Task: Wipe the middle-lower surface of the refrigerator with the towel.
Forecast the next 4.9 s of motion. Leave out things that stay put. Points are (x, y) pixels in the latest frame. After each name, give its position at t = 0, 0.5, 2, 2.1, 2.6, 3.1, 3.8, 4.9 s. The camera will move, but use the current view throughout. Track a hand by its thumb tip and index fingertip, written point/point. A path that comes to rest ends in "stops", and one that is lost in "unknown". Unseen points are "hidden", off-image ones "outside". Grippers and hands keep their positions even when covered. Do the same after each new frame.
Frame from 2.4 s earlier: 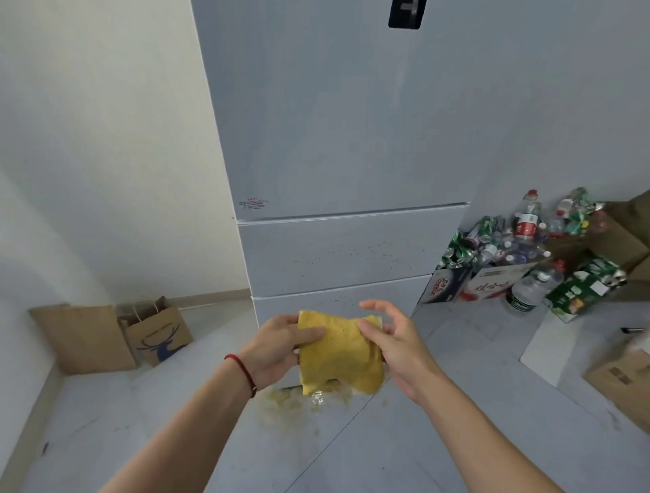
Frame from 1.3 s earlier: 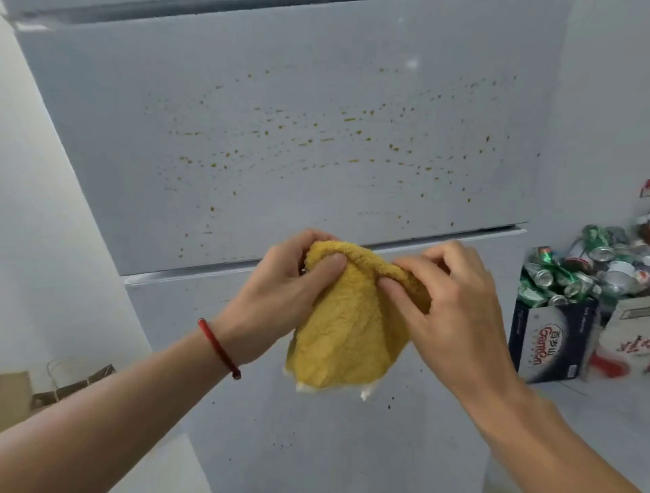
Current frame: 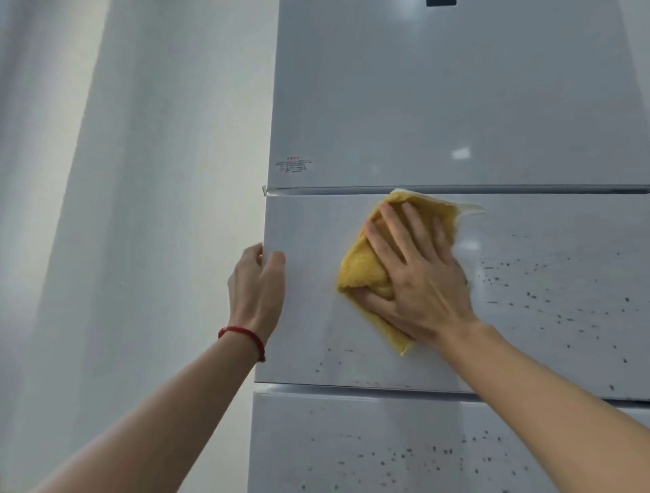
yellow towel: (396, 264) (299, 249) (566, 242) (591, 242) (472, 237) (633, 256) (407, 239) (278, 264)
left hand: (278, 257)/(280, 264) (240, 242)/(265, 265) (436, 273)/(442, 232) (437, 277)/(442, 239) (457, 271)/(449, 249) (375, 286)/(368, 259) (255, 260)/(270, 264) (229, 243)/(253, 251)
right hand: (354, 288)/(371, 226) (278, 270)/(271, 217) (531, 238)/(548, 194) (555, 236)/(578, 193) (424, 258)/(448, 199) (599, 231)/outside (377, 254)/(385, 200) (245, 275)/(256, 222)

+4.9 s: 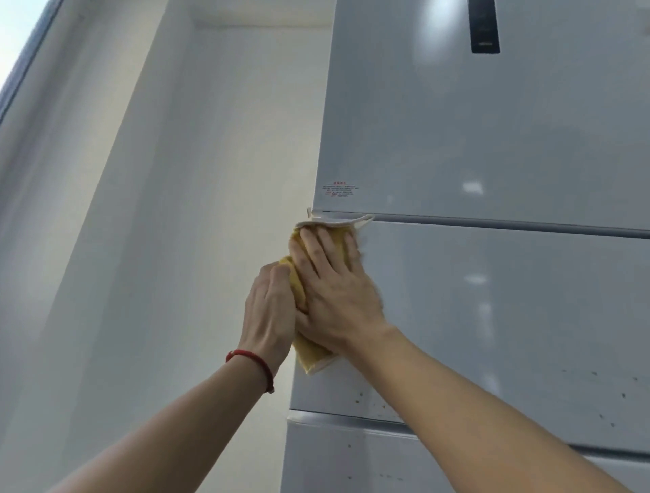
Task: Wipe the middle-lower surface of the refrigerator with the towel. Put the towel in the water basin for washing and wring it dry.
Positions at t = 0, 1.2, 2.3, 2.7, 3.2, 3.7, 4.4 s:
yellow towel: (320, 288) (365, 350) (615, 404) outside (435, 430) outside outside
left hand: (280, 263)/(301, 273) (322, 385)/(341, 370) (613, 412)/(617, 387) (491, 395)/(499, 364) (382, 420)/(402, 389) outside outside
right hand: (287, 296)/(299, 243) (321, 359)/(354, 303) (574, 416)/(583, 336) outside (418, 439)/(399, 387) unknown

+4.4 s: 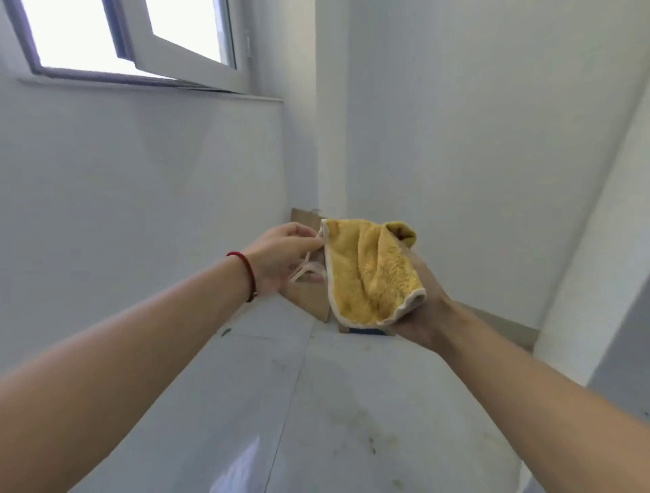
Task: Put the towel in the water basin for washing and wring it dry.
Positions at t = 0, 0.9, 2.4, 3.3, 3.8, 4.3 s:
yellow towel: (368, 272) outside outside outside outside outside
left hand: (326, 242)/(321, 243) outside outside outside outside outside
right hand: (386, 236)/(351, 248) outside outside outside outside outside

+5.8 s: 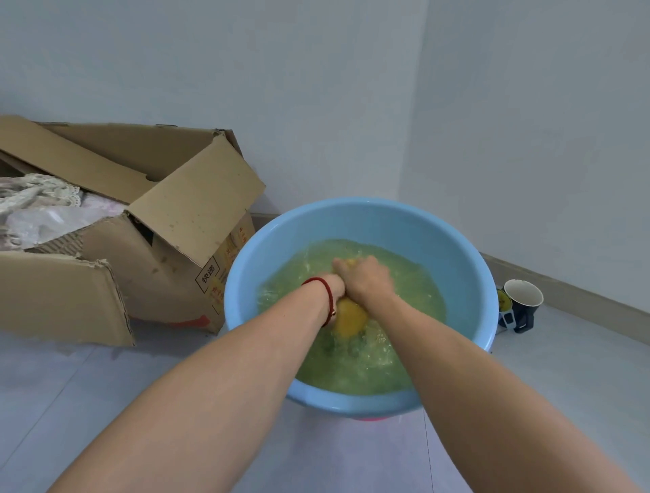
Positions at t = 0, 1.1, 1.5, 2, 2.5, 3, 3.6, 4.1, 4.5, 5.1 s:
yellow towel: (350, 310) (353, 314) (358, 298) (367, 256) (372, 253) (384, 267) (348, 268) (358, 270) (348, 274) (381, 268)
left hand: (343, 278)/(356, 289) (337, 292)/(347, 303) (349, 271)/(351, 281) (377, 198)/(371, 198) (347, 259)/(373, 251) (355, 258)/(367, 261) (354, 300)/(347, 289) (351, 253)/(366, 241) (332, 292)/(330, 285) (369, 264)/(371, 245)
right hand: (338, 261)/(348, 280) (366, 283)/(377, 282) (361, 258)/(373, 273) (369, 273)/(353, 220) (380, 236)/(366, 209) (391, 210)/(353, 247) (357, 280)/(354, 258) (351, 227)/(319, 275) (354, 291)/(353, 280) (366, 212)/(329, 265)

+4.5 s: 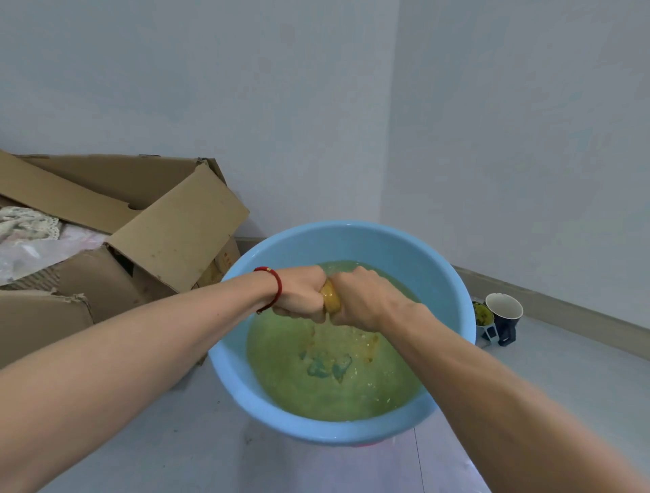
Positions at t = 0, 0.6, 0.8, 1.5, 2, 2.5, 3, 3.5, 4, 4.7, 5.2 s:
yellow towel: (330, 297) (360, 291) (355, 300) (345, 301) (341, 302) (332, 304) (340, 291) (571, 286) hidden hidden hidden
left hand: (315, 315)/(313, 309) (349, 287)/(350, 268) (345, 286)/(349, 274) (338, 323)/(332, 316) (362, 336)/(337, 319) (358, 337)/(327, 319) (348, 326)/(331, 306) (575, 271)/(539, 282) unknown
right hand: (336, 314)/(335, 303) (342, 238)/(309, 289) (334, 272)/(304, 289) (347, 306)/(343, 288) (347, 300)/(349, 285) (330, 299)/(338, 281) (348, 288)/(346, 274) (542, 307)/(556, 298) unknown

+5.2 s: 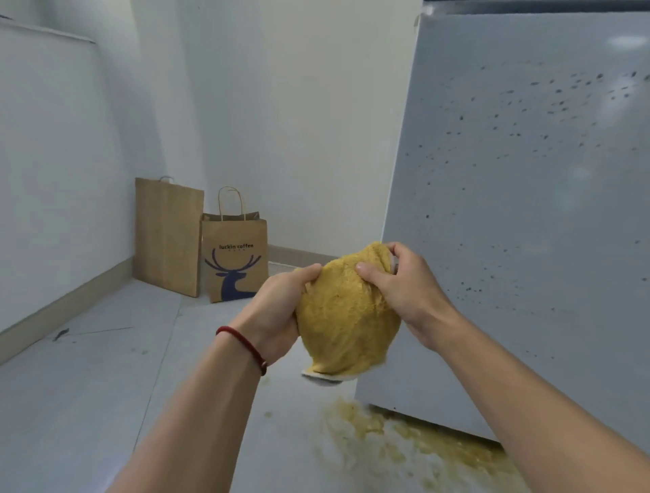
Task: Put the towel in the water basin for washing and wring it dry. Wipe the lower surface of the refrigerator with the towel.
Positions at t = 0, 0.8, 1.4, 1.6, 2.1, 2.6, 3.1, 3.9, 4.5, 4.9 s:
yellow towel: (346, 313) (530, 361) (641, 276) outside (471, 79) (582, 76) (443, 107) outside outside outside
left hand: (321, 268)/(338, 278) (486, 337)/(505, 285) outside outside (396, 168)/(396, 129) (407, 193)/(414, 151) (408, 195)/(423, 169) (623, 76)/outside (649, 58)/outside (639, 78)/outside
right hand: (353, 263)/(363, 254) (563, 351)/(550, 315) outside outside (427, 108)/(446, 53) (524, 106)/(552, 25) (417, 144)/(398, 86) outside outside outside

